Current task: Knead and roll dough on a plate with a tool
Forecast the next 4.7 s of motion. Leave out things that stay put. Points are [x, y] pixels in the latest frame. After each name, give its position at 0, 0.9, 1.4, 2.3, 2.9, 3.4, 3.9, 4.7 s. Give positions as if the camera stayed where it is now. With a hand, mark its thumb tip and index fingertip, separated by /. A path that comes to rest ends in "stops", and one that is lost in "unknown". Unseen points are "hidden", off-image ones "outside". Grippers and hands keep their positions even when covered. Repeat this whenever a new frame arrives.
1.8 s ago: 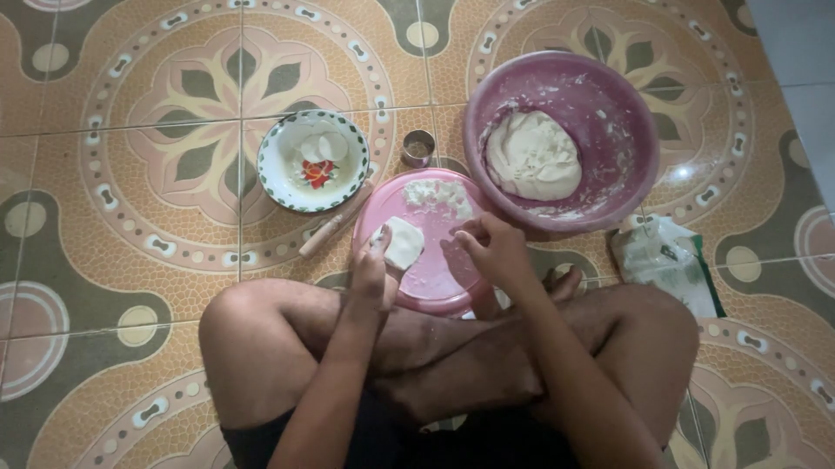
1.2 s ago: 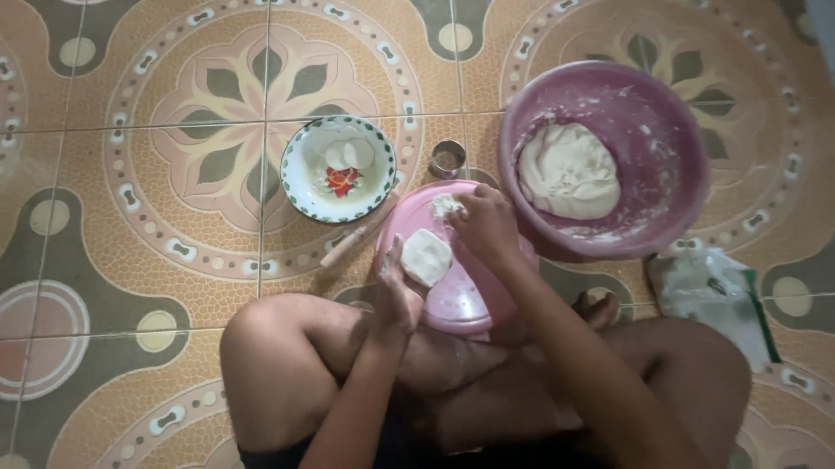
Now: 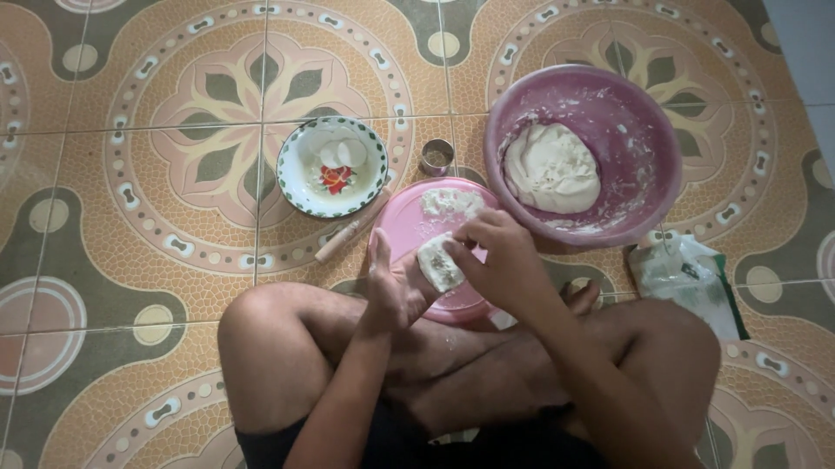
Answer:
small flat piece of dough: [440, 263] [434, 257] [448, 261] [393, 242] [400, 238] [419, 244] [428, 248] [420, 241]
left hand: [373, 229]/[446, 232] [363, 231]/[438, 229] [379, 235]/[452, 237] [338, 225]/[393, 215] [343, 226]/[392, 217] [359, 221]/[414, 216] [356, 214]/[435, 214] [342, 216]/[422, 215]
right hand: [446, 245]/[455, 249] [433, 315]/[441, 259] [427, 298]/[444, 236] [439, 222]/[443, 218] [435, 208]/[446, 209] [429, 223]/[435, 225] [425, 234]/[430, 237] [410, 306]/[413, 249]

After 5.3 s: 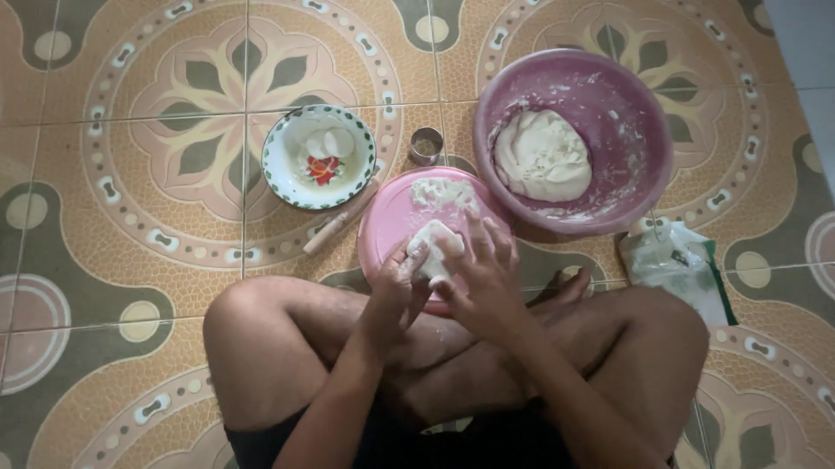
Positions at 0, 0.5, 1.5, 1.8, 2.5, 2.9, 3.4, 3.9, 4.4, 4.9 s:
small flat piece of dough: [434, 250] [445, 259] [448, 257] [447, 259] [452, 237] [419, 250] [405, 243] [403, 236] [434, 245] [451, 253]
left hand: [408, 226]/[433, 217] [442, 256]/[438, 225] [442, 260]/[442, 259] [436, 253]/[442, 255] [421, 242]/[429, 234] [382, 218]/[428, 224] [382, 220]/[408, 217] [368, 217]/[401, 212] [392, 219]/[433, 218] [399, 221]/[456, 222]
right hand: [428, 288]/[434, 234] [439, 273]/[444, 254] [450, 268]/[455, 261] [458, 260]/[459, 264] [468, 252]/[462, 242] [458, 248]/[458, 229] [449, 214]/[455, 202] [445, 201]/[452, 203] [450, 230]/[458, 230] [470, 226]/[477, 241]

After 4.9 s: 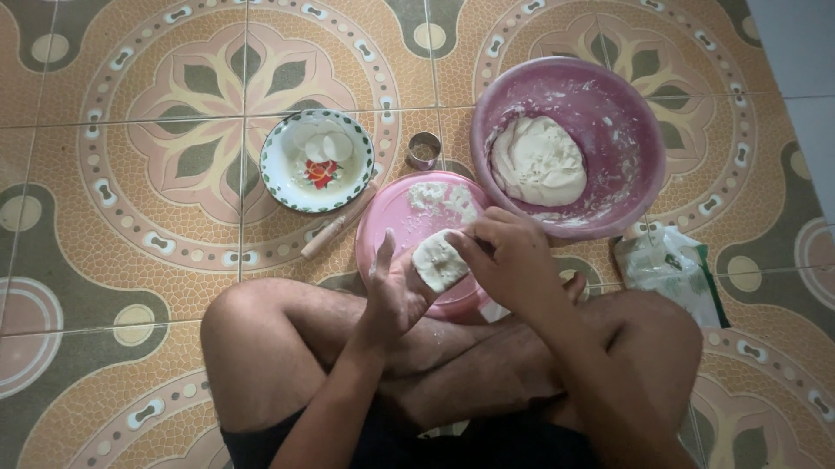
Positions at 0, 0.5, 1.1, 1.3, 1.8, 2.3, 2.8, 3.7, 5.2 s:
small flat piece of dough: [440, 261] [408, 249] [398, 248] [401, 247] [414, 250] [417, 249] [417, 247] [417, 256] [383, 241]
left hand: [387, 229]/[444, 229] [354, 231]/[399, 225] [356, 227]/[396, 224] [360, 228]/[397, 224] [370, 225]/[410, 223] [369, 226]/[420, 226] [363, 227]/[426, 223] [347, 234]/[417, 227] [313, 236]/[373, 221]
right hand: [457, 235]/[464, 249] [467, 248]/[474, 238] [432, 206]/[439, 207] [435, 207]/[444, 207] [431, 241]/[439, 235] [413, 278]/[436, 225] [397, 313]/[402, 256] [426, 289]/[436, 236] [428, 282]/[432, 255]

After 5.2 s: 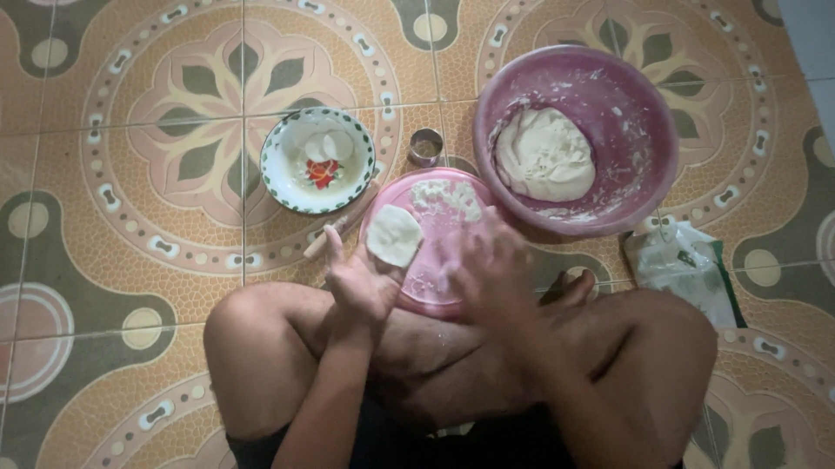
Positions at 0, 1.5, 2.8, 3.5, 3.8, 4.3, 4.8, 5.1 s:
small flat piece of dough: [394, 234] [388, 234] [383, 231] [387, 232] [389, 233] [389, 237] [402, 246] [415, 259]
left hand: [322, 231]/[383, 214] [330, 220]/[381, 203] [331, 218]/[379, 204] [333, 218]/[379, 200] [335, 221]/[378, 206] [333, 222]/[381, 207] [391, 233]/[396, 224] [408, 237]/[403, 221]
right hand: [442, 275]/[445, 247] [457, 238]/[464, 240] [444, 225]/[459, 230] [418, 313]/[429, 265] [408, 304]/[419, 255] [426, 322]/[423, 280] [432, 323]/[449, 250] [427, 280]/[416, 259]

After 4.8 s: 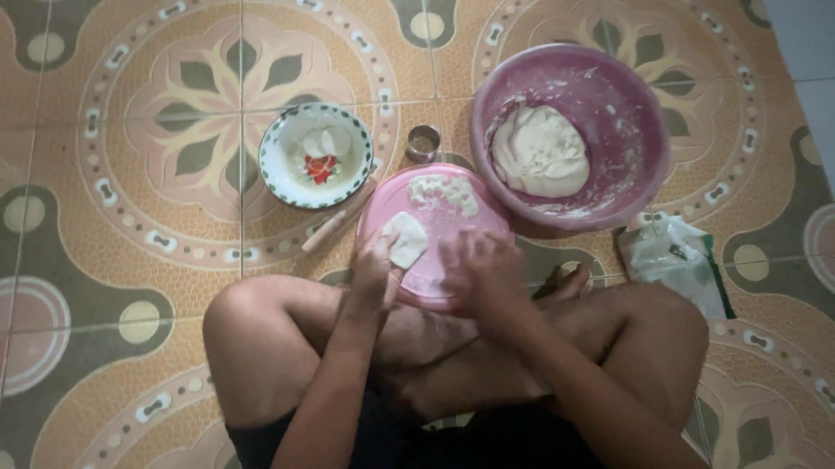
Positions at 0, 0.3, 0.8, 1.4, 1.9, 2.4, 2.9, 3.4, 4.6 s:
small flat piece of dough: [404, 240] [418, 252] [436, 248] stops
left hand: [393, 228]/[398, 219] [411, 231]/[406, 216] [418, 258]/[400, 227] [421, 248]/[411, 231] [413, 238]/[409, 234] stops
right hand: [434, 316]/[451, 244] [430, 273]/[419, 251] [450, 248]/[450, 244] [457, 236]/[463, 234] [446, 207]/[454, 208] [444, 235]/[453, 239] [429, 266]/[436, 233] [416, 278]/[427, 235] [415, 272]/[430, 233]

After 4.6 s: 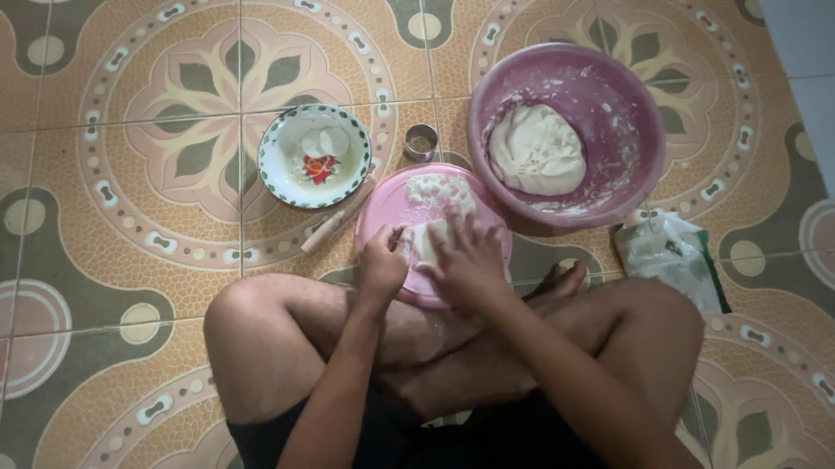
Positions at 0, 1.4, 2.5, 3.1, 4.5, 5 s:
wooden rolling pin: [338, 216] [338, 216] [336, 228] [412, 219] [438, 246] [436, 248]
left hand: [409, 231]/[410, 229] [403, 231]/[404, 226] [339, 236]/[335, 238] [389, 246]/[388, 241] [433, 264]/[417, 232] [433, 261]/[412, 226]
right hand: [413, 268]/[428, 229] [449, 237]/[456, 224] [426, 256]/[438, 255] [453, 238]/[465, 201] [441, 294]/[453, 230] [438, 290]/[451, 227]

